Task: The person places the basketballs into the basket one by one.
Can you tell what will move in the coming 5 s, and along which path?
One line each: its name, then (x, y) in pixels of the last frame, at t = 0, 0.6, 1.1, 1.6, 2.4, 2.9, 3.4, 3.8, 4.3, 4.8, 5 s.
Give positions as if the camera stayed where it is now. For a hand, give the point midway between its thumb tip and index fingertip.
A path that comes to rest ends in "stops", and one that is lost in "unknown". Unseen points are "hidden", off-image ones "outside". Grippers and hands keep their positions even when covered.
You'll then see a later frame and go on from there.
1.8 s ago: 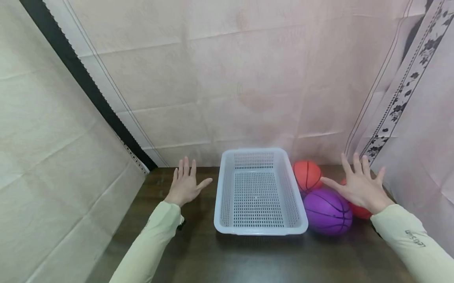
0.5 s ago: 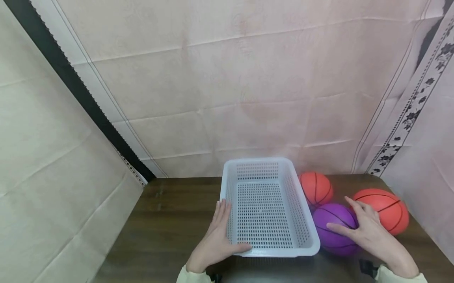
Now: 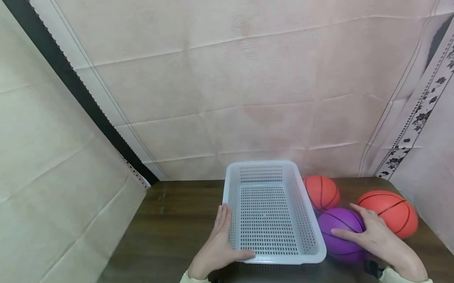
purple basketball: (340, 234) (344, 235) (345, 235) (350, 229) (355, 218) (355, 212) (351, 207) (348, 206) (342, 206) (334, 207) (333, 207)
right hand: (345, 216) (350, 218) (353, 218) (360, 214) (367, 205) (366, 201) (362, 198) (359, 198) (352, 198) (342, 199) (342, 199)

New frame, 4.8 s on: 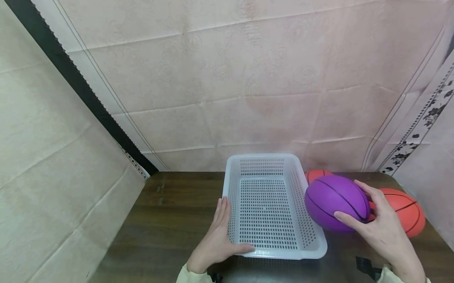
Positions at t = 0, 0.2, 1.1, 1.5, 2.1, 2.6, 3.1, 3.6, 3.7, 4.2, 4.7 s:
purple basketball: (337, 203) (336, 203) (325, 207) (315, 209) (303, 212) (294, 215) (290, 217) (289, 218) (288, 218) (283, 223) (276, 201)
right hand: (346, 195) (346, 195) (331, 199) (321, 203) (306, 205) (295, 207) (290, 209) (289, 209) (288, 209) (287, 209) (308, 198)

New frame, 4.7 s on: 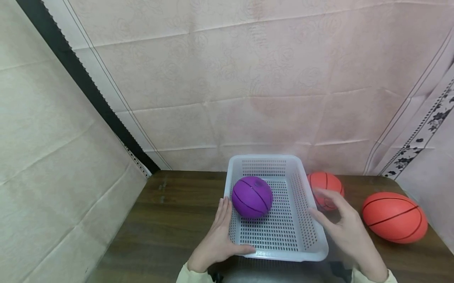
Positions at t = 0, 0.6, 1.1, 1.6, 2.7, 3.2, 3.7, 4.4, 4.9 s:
smaller orange basketball: (326, 189) (326, 189) (326, 189) (326, 189) (328, 197) (329, 198) (326, 199) (331, 197) (340, 195)
right hand: (310, 200) (345, 190) (336, 192) (329, 194) (334, 196) (334, 197) (331, 199) (338, 196) (348, 194)

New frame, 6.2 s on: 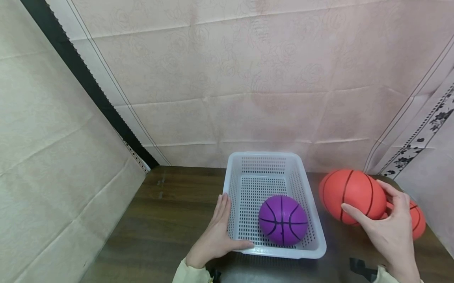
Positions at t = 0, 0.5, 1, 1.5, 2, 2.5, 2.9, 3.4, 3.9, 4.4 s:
smaller orange basketball: (353, 197) (351, 200) (342, 208) (330, 219) (318, 224) (313, 206) (297, 219) (255, 220) stops
right hand: (360, 191) (356, 194) (346, 201) (331, 211) (319, 217) (314, 206) (295, 218) (294, 210) (350, 194) (395, 201)

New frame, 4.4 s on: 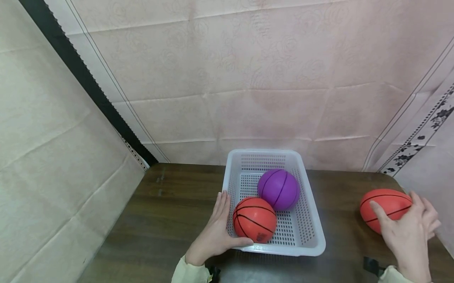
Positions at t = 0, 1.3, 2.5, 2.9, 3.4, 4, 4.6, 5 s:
larger orange basketball: (389, 209) (389, 210) (392, 211) (392, 211) (394, 211) (385, 203) (378, 197) (352, 198)
right hand: (395, 199) (399, 210) (398, 210) (400, 211) (405, 211) (398, 200) (389, 193) (366, 193)

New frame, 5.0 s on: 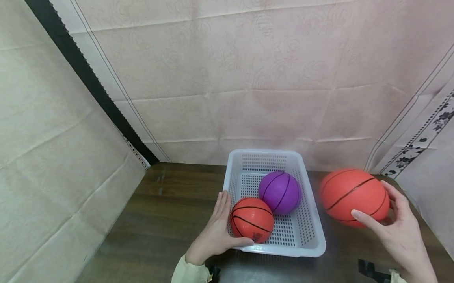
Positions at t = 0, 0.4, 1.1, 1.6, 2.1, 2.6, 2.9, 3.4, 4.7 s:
larger orange basketball: (355, 198) (340, 200) (302, 212) (295, 218) (291, 213) (290, 215) (288, 211) (288, 210) (286, 213)
right hand: (367, 195) (351, 197) (308, 209) (301, 215) (298, 217) (295, 215) (294, 217) (293, 213) (289, 213)

